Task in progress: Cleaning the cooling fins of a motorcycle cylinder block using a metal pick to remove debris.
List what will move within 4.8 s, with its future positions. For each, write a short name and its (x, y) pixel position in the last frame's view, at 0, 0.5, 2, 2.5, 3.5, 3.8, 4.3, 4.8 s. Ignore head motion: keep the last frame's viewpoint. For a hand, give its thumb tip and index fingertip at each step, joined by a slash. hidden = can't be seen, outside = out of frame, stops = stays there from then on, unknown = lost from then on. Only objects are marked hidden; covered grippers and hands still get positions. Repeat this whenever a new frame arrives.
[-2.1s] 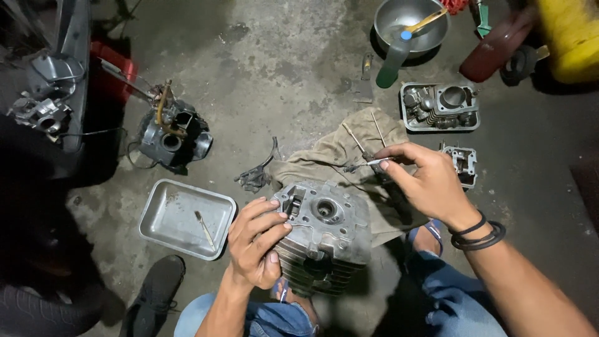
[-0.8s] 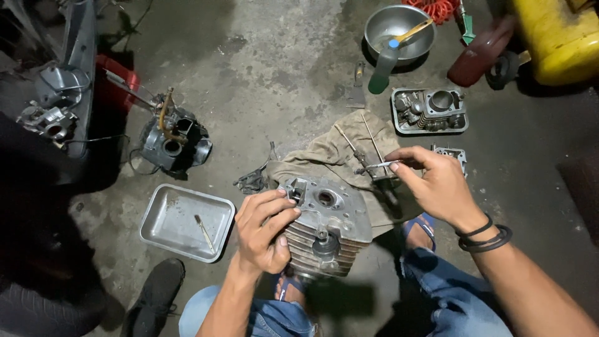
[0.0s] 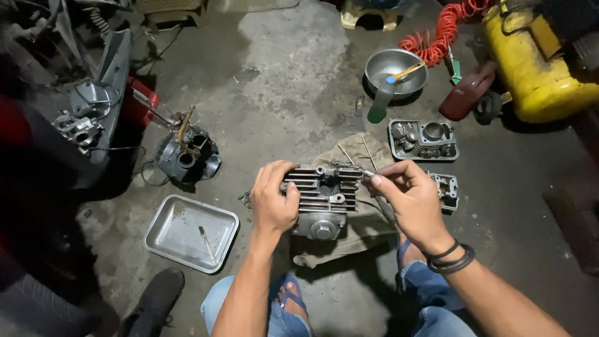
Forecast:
finned metal cylinder head: (315, 198) (319, 195) (313, 203) (317, 206) (320, 207) (325, 205) (334, 200) (342, 202)
thin metal pick: (365, 173) (359, 170) (389, 188) (348, 196) (338, 185) (340, 190) (343, 186) (361, 188)
left hand: (294, 184)/(299, 165) (305, 182)/(305, 160) (291, 185)/(298, 168) (300, 189)/(309, 169) (309, 186)/(319, 169) (314, 184)/(321, 166) (326, 184)/(330, 163) (339, 185)/(342, 166)
right hand: (374, 180)/(377, 174) (371, 174)/(372, 170) (404, 196)/(404, 185) (362, 203)/(360, 191) (347, 190)/(342, 187) (353, 190)/(356, 195) (353, 189)/(367, 195) (371, 197)/(374, 194)

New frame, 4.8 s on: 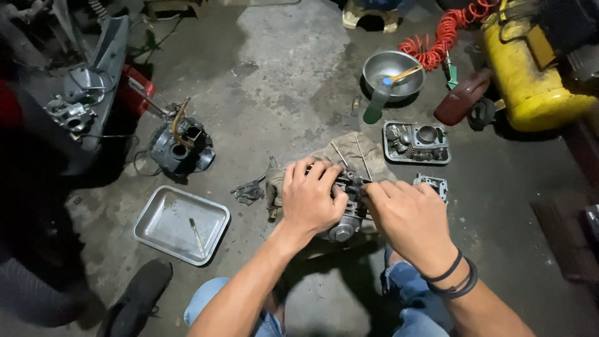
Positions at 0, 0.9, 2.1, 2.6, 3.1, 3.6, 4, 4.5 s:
thin metal pick: (359, 191) (360, 187) (363, 187) (371, 195) (367, 188) (367, 184) (365, 191) (365, 185)
left hand: (337, 187)/(341, 167) (342, 192)/(347, 171) (347, 188)/(351, 168) stops
right hand: (369, 200)/(372, 197) (370, 200)/(372, 202) (369, 198)/(374, 199) (376, 202)/(383, 196) (379, 198)/(381, 199) (376, 198)/(380, 195) (373, 196)/(385, 210) (375, 194)/(379, 194)

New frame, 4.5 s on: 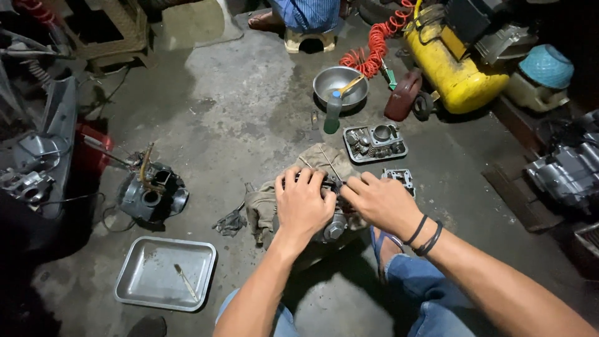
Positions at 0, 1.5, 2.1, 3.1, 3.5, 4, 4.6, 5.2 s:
right hand: (350, 193)/(353, 192) (354, 194)/(347, 188) (348, 190)/(352, 182) (352, 187)/(351, 186) (346, 191)/(364, 198) (351, 191)/(354, 189) (352, 196)/(352, 186) (349, 195)/(355, 195)

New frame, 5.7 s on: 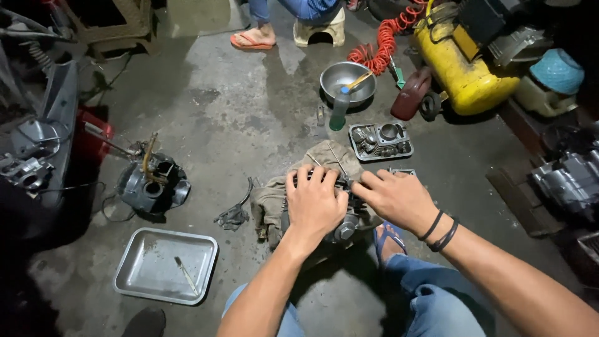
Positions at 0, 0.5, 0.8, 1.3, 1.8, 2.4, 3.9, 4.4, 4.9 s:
thin metal pick: hidden hidden hidden hidden hidden (374, 191) (400, 189) (384, 187) (385, 182)
left hand: (336, 190)/(338, 173) (335, 189)/(337, 173) (336, 189)/(338, 173) (337, 189)/(338, 173) (337, 189)/(339, 173) (339, 188)/(338, 167) (308, 175)/(308, 168) (333, 210)/(318, 176) (313, 223)/(297, 188)
right hand: (361, 189)/(364, 190) (354, 194)/(370, 192) (361, 188)/(364, 189) (361, 193)/(363, 190) (362, 191)/(368, 194) (384, 185)/(396, 205) (405, 196)/(404, 187) (403, 196)/(394, 186) (390, 187)/(385, 177)

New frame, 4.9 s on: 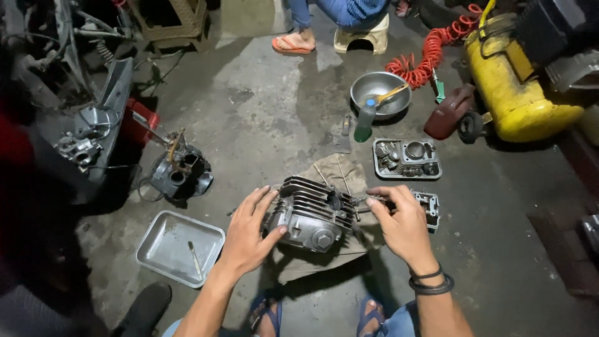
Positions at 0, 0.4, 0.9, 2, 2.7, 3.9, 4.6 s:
thin metal pick: (368, 198) (349, 194) (334, 192) (340, 192) (337, 192) hidden hidden
left hand: (287, 227)/(277, 190) (286, 233)/(279, 198) (301, 246)/(297, 205) stops
right hand: (371, 204)/(369, 193) (353, 200)/(354, 193) (339, 194)/(344, 191) (344, 198)/(352, 199) (342, 195)/(349, 193) (339, 198)/(344, 193) (339, 202)/(344, 194)

